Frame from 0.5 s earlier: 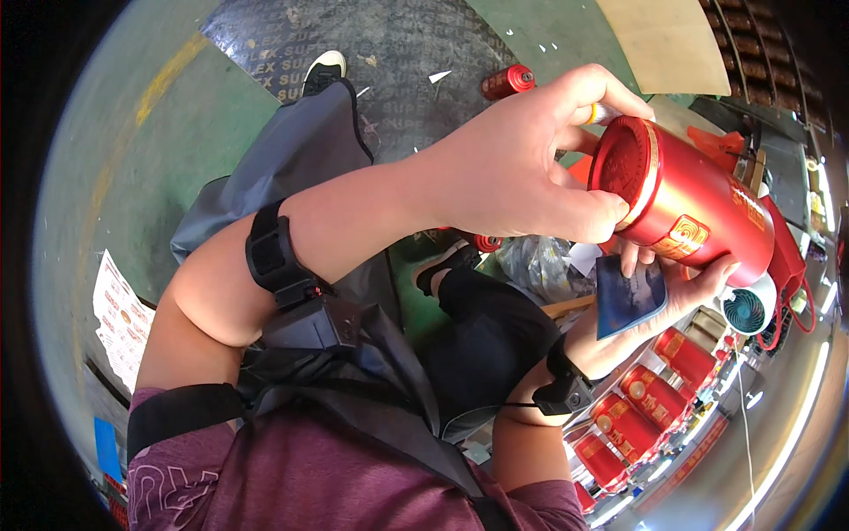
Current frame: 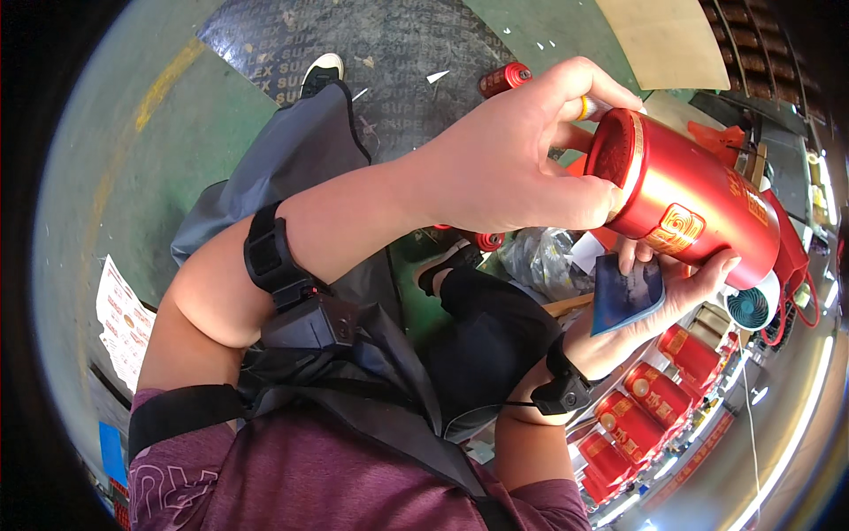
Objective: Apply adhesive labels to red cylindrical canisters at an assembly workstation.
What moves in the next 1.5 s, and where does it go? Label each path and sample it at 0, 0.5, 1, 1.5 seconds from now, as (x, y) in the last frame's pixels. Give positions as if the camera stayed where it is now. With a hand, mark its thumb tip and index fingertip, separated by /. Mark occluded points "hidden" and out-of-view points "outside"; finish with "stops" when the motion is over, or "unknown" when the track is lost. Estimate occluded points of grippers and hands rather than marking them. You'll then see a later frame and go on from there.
right hand: (742, 259)/(696, 211) (739, 257)/(700, 209) (736, 248)/(692, 208) (740, 241)/(695, 201)

